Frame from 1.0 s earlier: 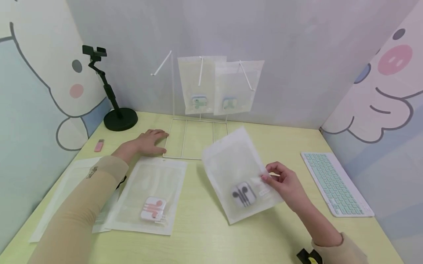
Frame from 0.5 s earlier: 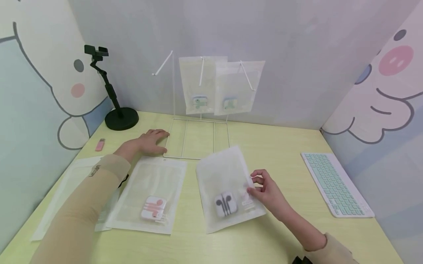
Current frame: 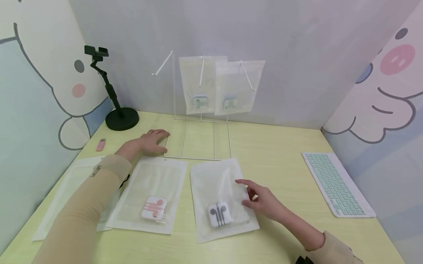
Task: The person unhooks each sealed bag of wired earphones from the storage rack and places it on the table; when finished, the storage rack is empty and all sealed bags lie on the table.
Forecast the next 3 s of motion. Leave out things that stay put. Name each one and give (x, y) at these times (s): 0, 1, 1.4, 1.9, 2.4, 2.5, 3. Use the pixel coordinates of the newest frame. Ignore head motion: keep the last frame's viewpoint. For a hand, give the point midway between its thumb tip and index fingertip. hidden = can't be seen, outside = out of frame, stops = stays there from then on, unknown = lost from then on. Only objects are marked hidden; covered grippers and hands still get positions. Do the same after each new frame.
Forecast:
sealed bag of white earphones: (222, 199) (213, 200) stops
right hand: (239, 195) (229, 207) (232, 194) (239, 146) (228, 115) (224, 112) unknown

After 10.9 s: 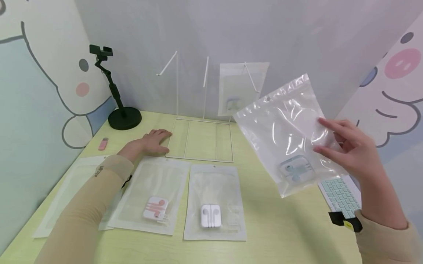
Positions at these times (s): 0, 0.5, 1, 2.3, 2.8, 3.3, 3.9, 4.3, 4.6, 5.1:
sealed bag of blue earphones: (293, 135) (305, 156) (295, 177) (275, 204) (272, 209) stops
right hand: (323, 137) (337, 160) (319, 175) (287, 207) (283, 214) (288, 202) (283, 153) (271, 123) (267, 111) (259, 97)

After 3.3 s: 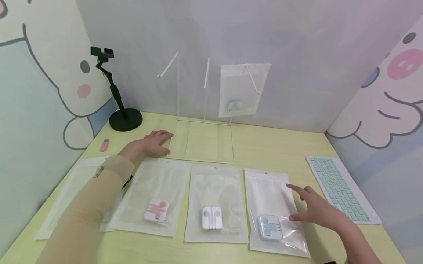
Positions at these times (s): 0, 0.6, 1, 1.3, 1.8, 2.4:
right hand: (290, 204) (284, 154) (272, 123) (268, 111) (259, 98) unknown

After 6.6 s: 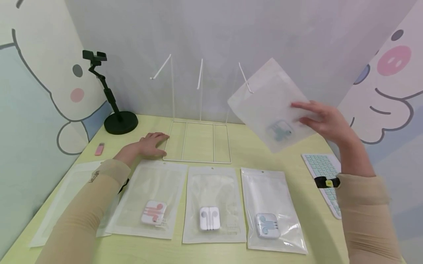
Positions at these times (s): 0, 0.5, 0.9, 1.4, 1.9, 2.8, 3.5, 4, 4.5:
sealed bag of blue earphones: (274, 105) (279, 111) (284, 111) (300, 102) (310, 101) (283, 119) (261, 130) (260, 137) hidden
right hand: (300, 115) (308, 121) (313, 122) (331, 116) (338, 117) (301, 129) (276, 136) (275, 141) unknown

